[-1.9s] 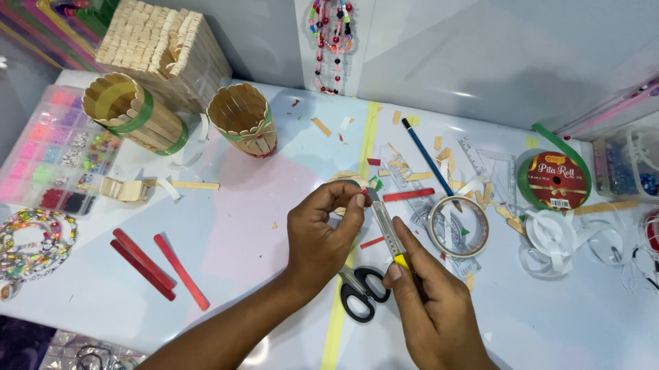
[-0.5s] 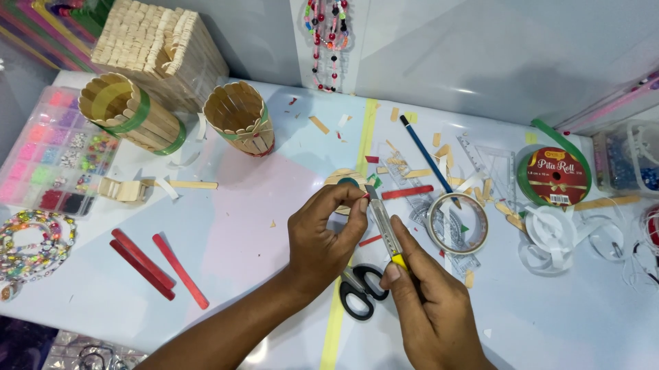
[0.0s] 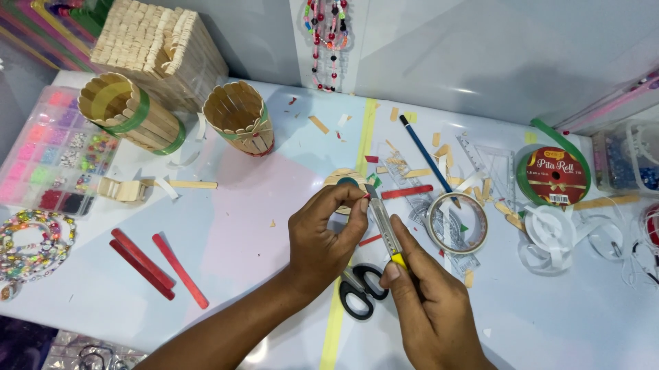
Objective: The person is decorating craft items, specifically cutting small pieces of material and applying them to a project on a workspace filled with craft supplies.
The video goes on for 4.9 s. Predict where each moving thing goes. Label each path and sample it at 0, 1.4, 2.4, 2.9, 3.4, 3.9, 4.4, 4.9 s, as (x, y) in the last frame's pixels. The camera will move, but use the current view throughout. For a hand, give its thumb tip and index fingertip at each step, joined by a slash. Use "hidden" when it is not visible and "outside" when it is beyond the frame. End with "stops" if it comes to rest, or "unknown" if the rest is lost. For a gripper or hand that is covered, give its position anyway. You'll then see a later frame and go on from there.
yellow and clear utility knife: (394, 250) (427, 213) (420, 221) (435, 233) (437, 237) (432, 242) (425, 239) (424, 246)
small red ribbon piece: (367, 196) (367, 200) (375, 217) (386, 220) (395, 229) (393, 229) (385, 220) (381, 214)
left hand: (362, 202)/(362, 201) (363, 205)/(364, 208) (372, 219)/(373, 222) (383, 226)/(381, 228) (392, 233)/(391, 233) (389, 229)/(389, 235) (380, 223)/(381, 227) (376, 216)/(378, 220)
right hand: (393, 269)/(399, 217) (429, 231)/(419, 193) (425, 229)/(409, 201) (407, 227)/(398, 220) (402, 233)/(401, 232) (400, 234)/(397, 233) (422, 224)/(400, 242) (409, 236)/(394, 217)

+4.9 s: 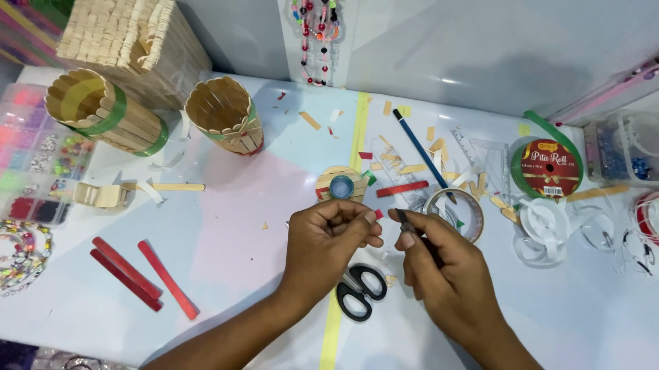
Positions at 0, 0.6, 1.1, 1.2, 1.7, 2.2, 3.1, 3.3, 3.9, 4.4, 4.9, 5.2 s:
yellow and clear utility knife: (423, 246) (409, 281) (409, 286) stops
small red ribbon piece: (378, 214) (380, 214) (383, 215) (384, 215) (383, 216) (384, 216) (388, 222) (389, 222) (390, 224) (391, 222) (386, 214) (385, 214)
left hand: (373, 216)/(375, 220) (375, 217)/(378, 222) (377, 220)/(379, 223) (377, 220)/(379, 221) (378, 221)/(379, 221) (380, 221)/(382, 219) (384, 224)/(380, 228) (385, 225)/(381, 232) (387, 226)/(382, 235) (388, 225)/(383, 229) (380, 218)/(385, 221) (379, 216)/(384, 221)
right hand: (408, 236)/(392, 217) (395, 246)/(385, 216) (396, 246)/(387, 213) (397, 246)/(387, 213) (396, 245)/(387, 212) (397, 247)/(388, 211) (400, 251)/(389, 213) (400, 252)/(389, 213) (400, 254)/(390, 215) (400, 252)/(392, 211) (408, 244)/(401, 206) (403, 245)/(397, 208)

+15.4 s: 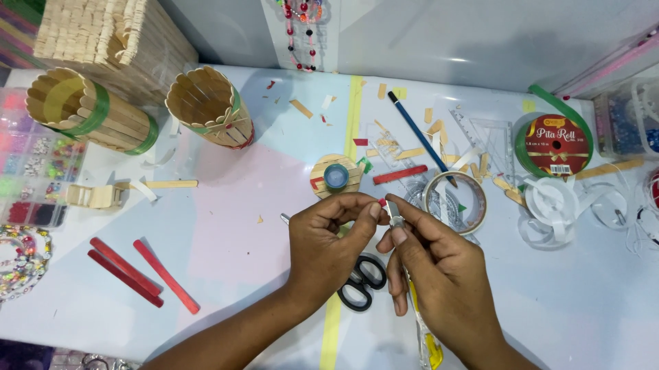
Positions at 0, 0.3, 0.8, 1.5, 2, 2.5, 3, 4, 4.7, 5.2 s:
yellow and clear utility knife: (410, 281) (412, 283) (410, 283) (408, 283) (414, 278) (413, 277) (449, 238) (440, 235) (423, 221) (422, 218)
small red ribbon piece: (382, 203) (383, 205) (382, 205) (382, 206) (381, 202) (379, 200) (390, 209) (397, 220) (361, 190) (378, 211)
left hand: (377, 208)/(380, 210) (377, 212)/(379, 210) (375, 211)/(377, 218) (381, 213)/(383, 217) (377, 208)/(380, 209) (374, 206)/(378, 203) (382, 214)/(386, 219) (394, 228)/(395, 224) (357, 195)/(362, 195) (374, 213)/(379, 212)
right hand: (395, 233)/(384, 197) (397, 234)/(383, 197) (395, 237)/(384, 198) (394, 236)/(385, 196) (405, 230)/(396, 188) (399, 231)/(390, 194) (419, 206)/(406, 206) (404, 225)/(406, 233) (401, 214)/(387, 186) (403, 231)/(393, 196)

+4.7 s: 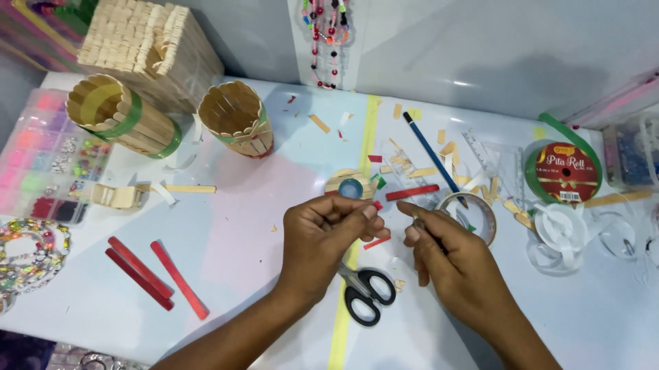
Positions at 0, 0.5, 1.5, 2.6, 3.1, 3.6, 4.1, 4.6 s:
yellow and clear utility knife: (435, 239) (436, 237) (437, 248) (441, 254) (438, 254) (437, 252) (435, 246) (434, 240)
small red ribbon piece: (377, 206) (393, 227) (401, 237) (405, 245) (404, 244) (403, 242) (399, 238) (398, 236)
left hand: (373, 210)/(377, 210) (389, 229)/(393, 229) (395, 239)/(400, 238) (400, 248)/(406, 249) (399, 248)/(405, 249) (399, 249)/(403, 248) (395, 241)/(401, 240) (393, 238)/(397, 237)
right hand: (413, 232)/(400, 204) (417, 248)/(408, 214) (415, 249)/(403, 227) (419, 252)/(406, 229) (414, 252)/(404, 229) (414, 253)/(404, 230) (410, 247)/(404, 225) (414, 243)/(408, 220)

